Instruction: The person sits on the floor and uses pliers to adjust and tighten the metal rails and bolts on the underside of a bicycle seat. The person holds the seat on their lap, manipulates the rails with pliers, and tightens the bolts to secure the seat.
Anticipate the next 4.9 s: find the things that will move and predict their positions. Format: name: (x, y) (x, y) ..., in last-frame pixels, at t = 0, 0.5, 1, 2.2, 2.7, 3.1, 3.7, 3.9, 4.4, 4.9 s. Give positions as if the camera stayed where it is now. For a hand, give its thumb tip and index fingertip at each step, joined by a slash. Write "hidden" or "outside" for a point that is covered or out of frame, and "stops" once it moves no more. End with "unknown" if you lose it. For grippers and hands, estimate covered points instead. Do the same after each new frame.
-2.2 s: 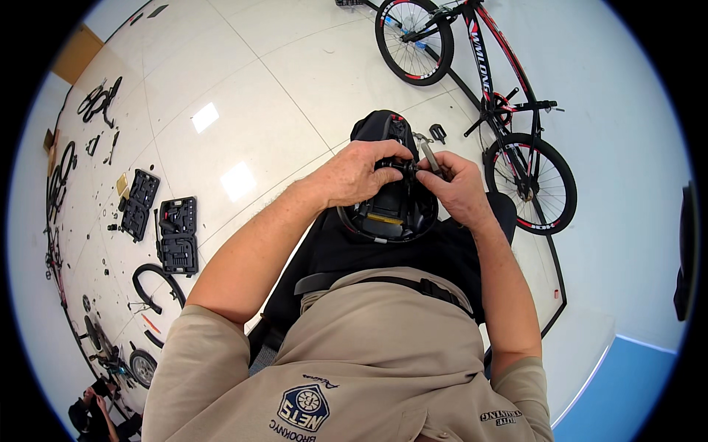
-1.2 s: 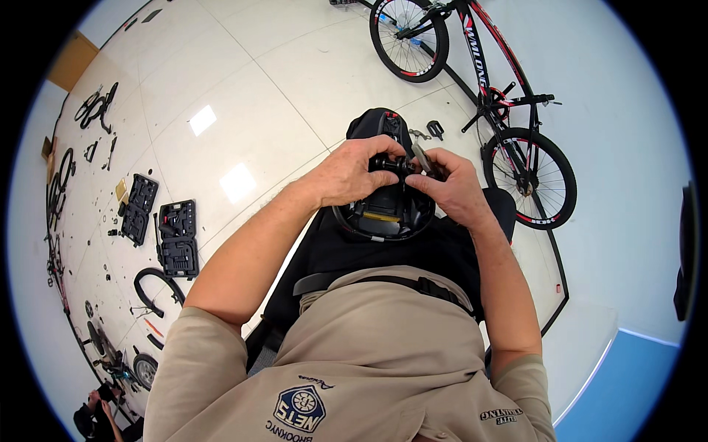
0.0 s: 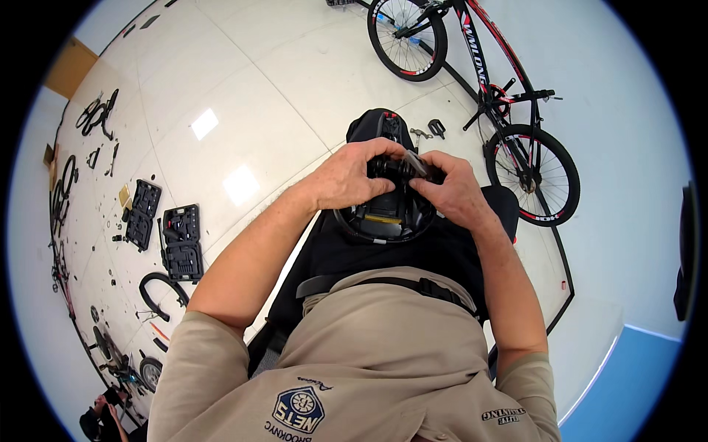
left hand: (389, 185)/(402, 154) (364, 155)/(366, 151) (364, 166)/(364, 164) (366, 165)/(364, 156) (366, 164)/(365, 154) (368, 163)/(367, 153) (366, 164)/(367, 155) (366, 162)/(367, 154) (365, 165)/(365, 158) (361, 166)/(363, 156)

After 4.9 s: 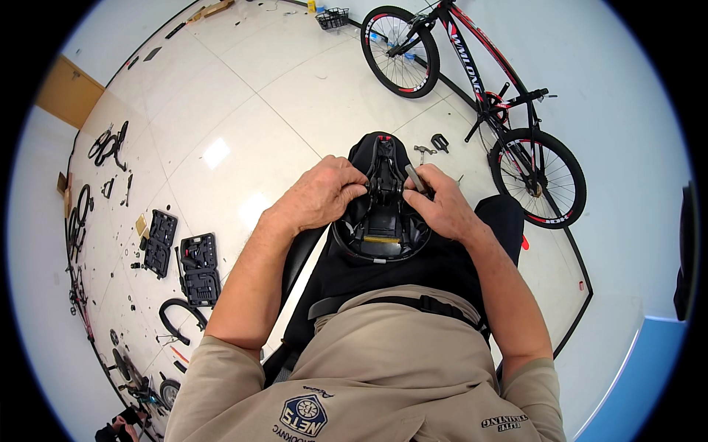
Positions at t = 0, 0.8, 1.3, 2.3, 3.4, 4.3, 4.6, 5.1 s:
black bicycle seat: (382, 207) (383, 208) (382, 206) (406, 182) (392, 142) (405, 143) (407, 143) (416, 148)
yellow-handled pliers: (420, 186) (417, 184) (428, 182) (451, 201) (499, 232) (442, 236) (426, 236) (424, 233)
left hand: (360, 191)/(362, 181) (362, 190)/(363, 183) (363, 190)/(364, 183) (391, 220)/(403, 173) (349, 146)/(352, 149) (367, 160)/(363, 140) (367, 161)/(365, 144) (367, 160)/(373, 148)
right hand: (409, 195)/(412, 189) (407, 195)/(411, 188) (413, 188)/(413, 189) (447, 206)/(449, 190) (494, 234)/(488, 219) (452, 272)/(436, 230) (449, 270)/(422, 229) (446, 264)/(424, 226)

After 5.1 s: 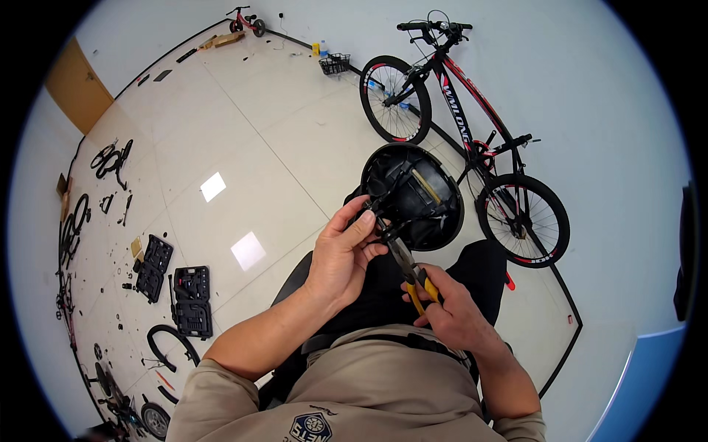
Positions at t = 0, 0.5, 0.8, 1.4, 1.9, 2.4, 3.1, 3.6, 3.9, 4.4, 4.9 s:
black bicycle seat: (407, 200) (401, 201) (403, 202) (399, 204) (391, 233) (409, 261) (435, 252) (387, 245) (389, 251) stops
yellow-handled pliers: (413, 275) (411, 274) (412, 275) (405, 273) (464, 267) (461, 251) (490, 267) (437, 249) (436, 254) stops
left hand: (365, 210)/(369, 198) (355, 203)/(368, 205) (359, 204)/(371, 204) (355, 200)/(367, 205) (363, 192)/(372, 207) (389, 217)/(390, 223) (403, 260)/(410, 251) (388, 243)/(373, 213) (383, 243)/(373, 215) (384, 254)/(369, 215) (379, 257)/(370, 222)
right hand: (432, 302)/(413, 269) (430, 302)/(411, 272) (428, 297)/(409, 274) (422, 297)/(400, 278) (472, 300)/(449, 261) (429, 265)/(438, 249) (485, 260)/(475, 239) (415, 250)/(418, 237) (413, 255)/(416, 245) stops

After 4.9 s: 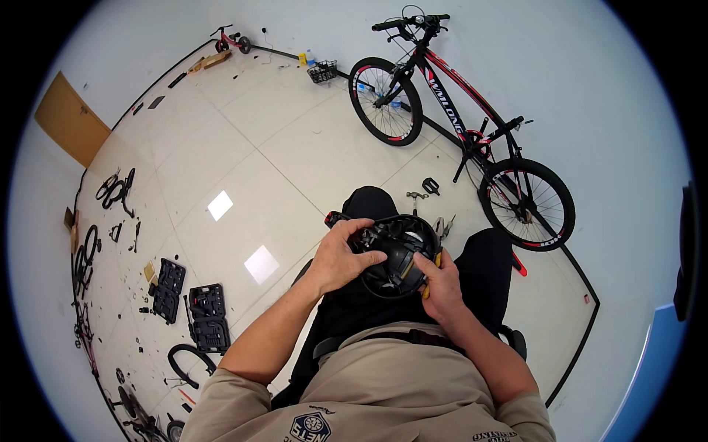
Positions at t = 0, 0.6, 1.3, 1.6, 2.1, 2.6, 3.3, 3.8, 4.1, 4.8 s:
black bicycle seat: (389, 252) (383, 252) (364, 252) stops
yellow-handled pliers: (437, 251) (428, 260) (420, 273) (427, 273) (419, 247) (414, 242) (412, 242) (417, 247) (416, 234) (413, 239)
left hand: (380, 257)/(368, 224) (384, 246)/(369, 220) (370, 241)/(375, 218) (374, 252)/(376, 233) (380, 257)/(376, 231) (382, 262)/(380, 238) (386, 266)/(379, 236) stops
right hand: (416, 253)/(420, 243) (409, 258)/(412, 257) (397, 275)/(405, 274) (422, 295)/(416, 279) (444, 263)/(422, 235) (443, 254)/(414, 231) (439, 255)/(412, 233) (449, 260)/(414, 243) (447, 246)/(416, 221) (442, 250)/(413, 226)

